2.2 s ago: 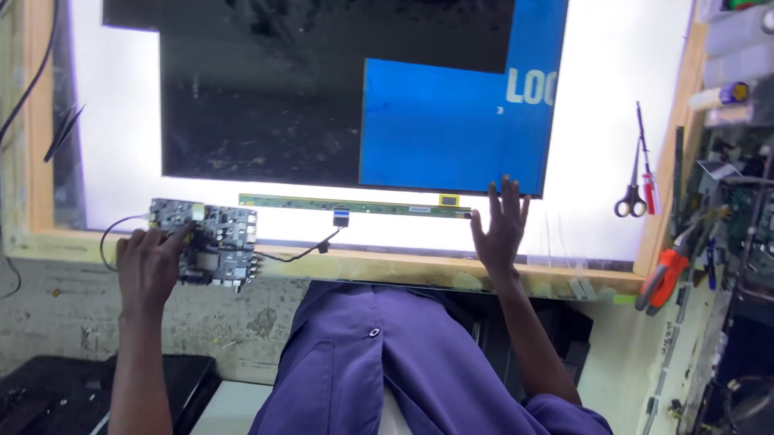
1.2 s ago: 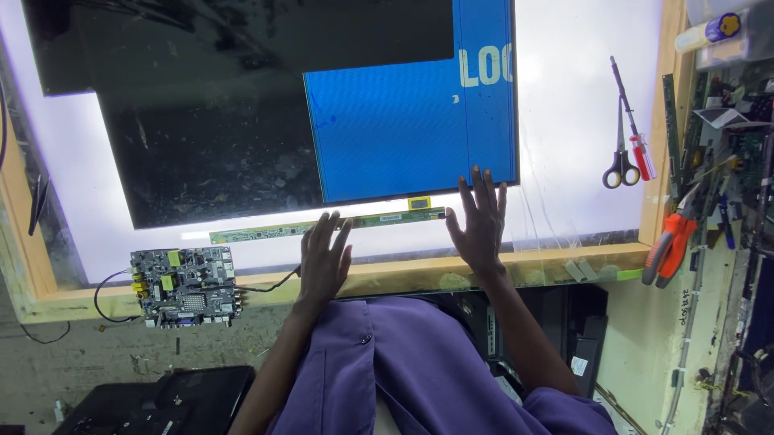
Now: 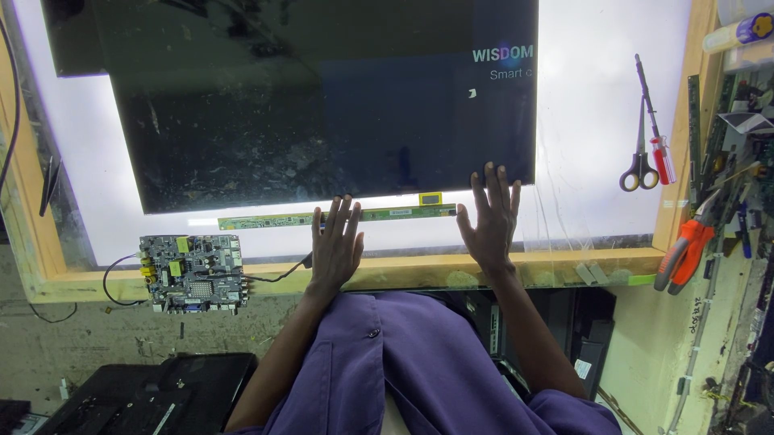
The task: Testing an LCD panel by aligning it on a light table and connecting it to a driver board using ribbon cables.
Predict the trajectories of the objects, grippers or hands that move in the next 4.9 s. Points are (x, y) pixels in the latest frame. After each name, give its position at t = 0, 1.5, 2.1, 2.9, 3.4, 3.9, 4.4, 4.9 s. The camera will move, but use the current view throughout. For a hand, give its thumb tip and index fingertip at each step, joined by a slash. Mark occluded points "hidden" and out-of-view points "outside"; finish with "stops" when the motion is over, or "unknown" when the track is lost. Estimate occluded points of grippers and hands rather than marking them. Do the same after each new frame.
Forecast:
left hand: (362, 232)/(360, 203) (345, 236)/(342, 212) (325, 246)/(326, 225) (324, 241)/(327, 224) (324, 243)/(327, 224) (331, 246)/(325, 225) stops

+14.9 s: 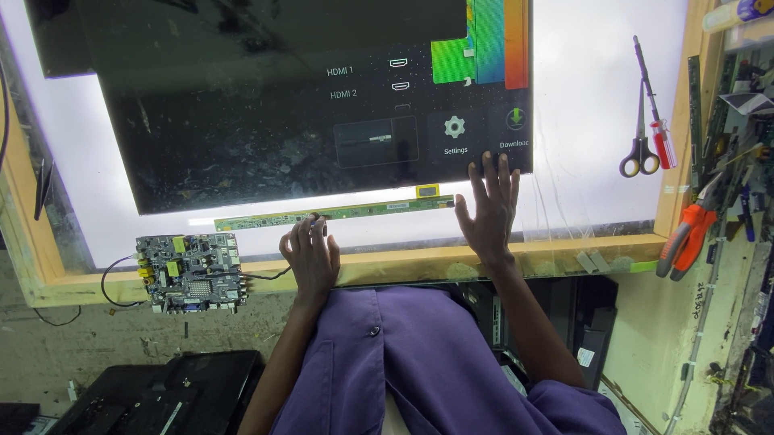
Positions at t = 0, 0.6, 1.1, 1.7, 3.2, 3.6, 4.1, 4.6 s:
left hand: (331, 235)/(323, 219) (330, 237)/(323, 219) (330, 237)/(323, 220) (331, 238)/(323, 219) (332, 235)/(323, 217) (331, 235)/(323, 217) (333, 236)/(324, 218) (411, 224)/(425, 199)
right hand: (459, 193)/(470, 166) (460, 195)/(473, 176) (459, 194)/(474, 178) (460, 194)/(474, 176) (435, 213)/(427, 202) (439, 212)/(433, 203) stops

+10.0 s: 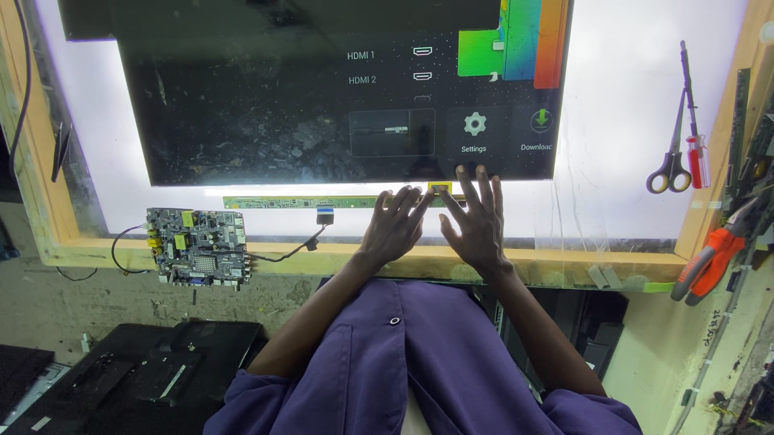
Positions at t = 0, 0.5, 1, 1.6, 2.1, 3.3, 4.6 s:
left hand: (419, 219)/(434, 193) (418, 219)/(434, 193) (419, 222)/(432, 195) (386, 229)/(392, 212) (326, 278)/(328, 282) (331, 275)/(330, 284) (332, 272)/(335, 280)
right hand: (445, 214)/(440, 190) (445, 214)/(441, 189) (447, 213)/(442, 187) (438, 212)/(447, 176) (439, 206)/(442, 176) (448, 209)/(470, 178) (451, 208)/(473, 174)

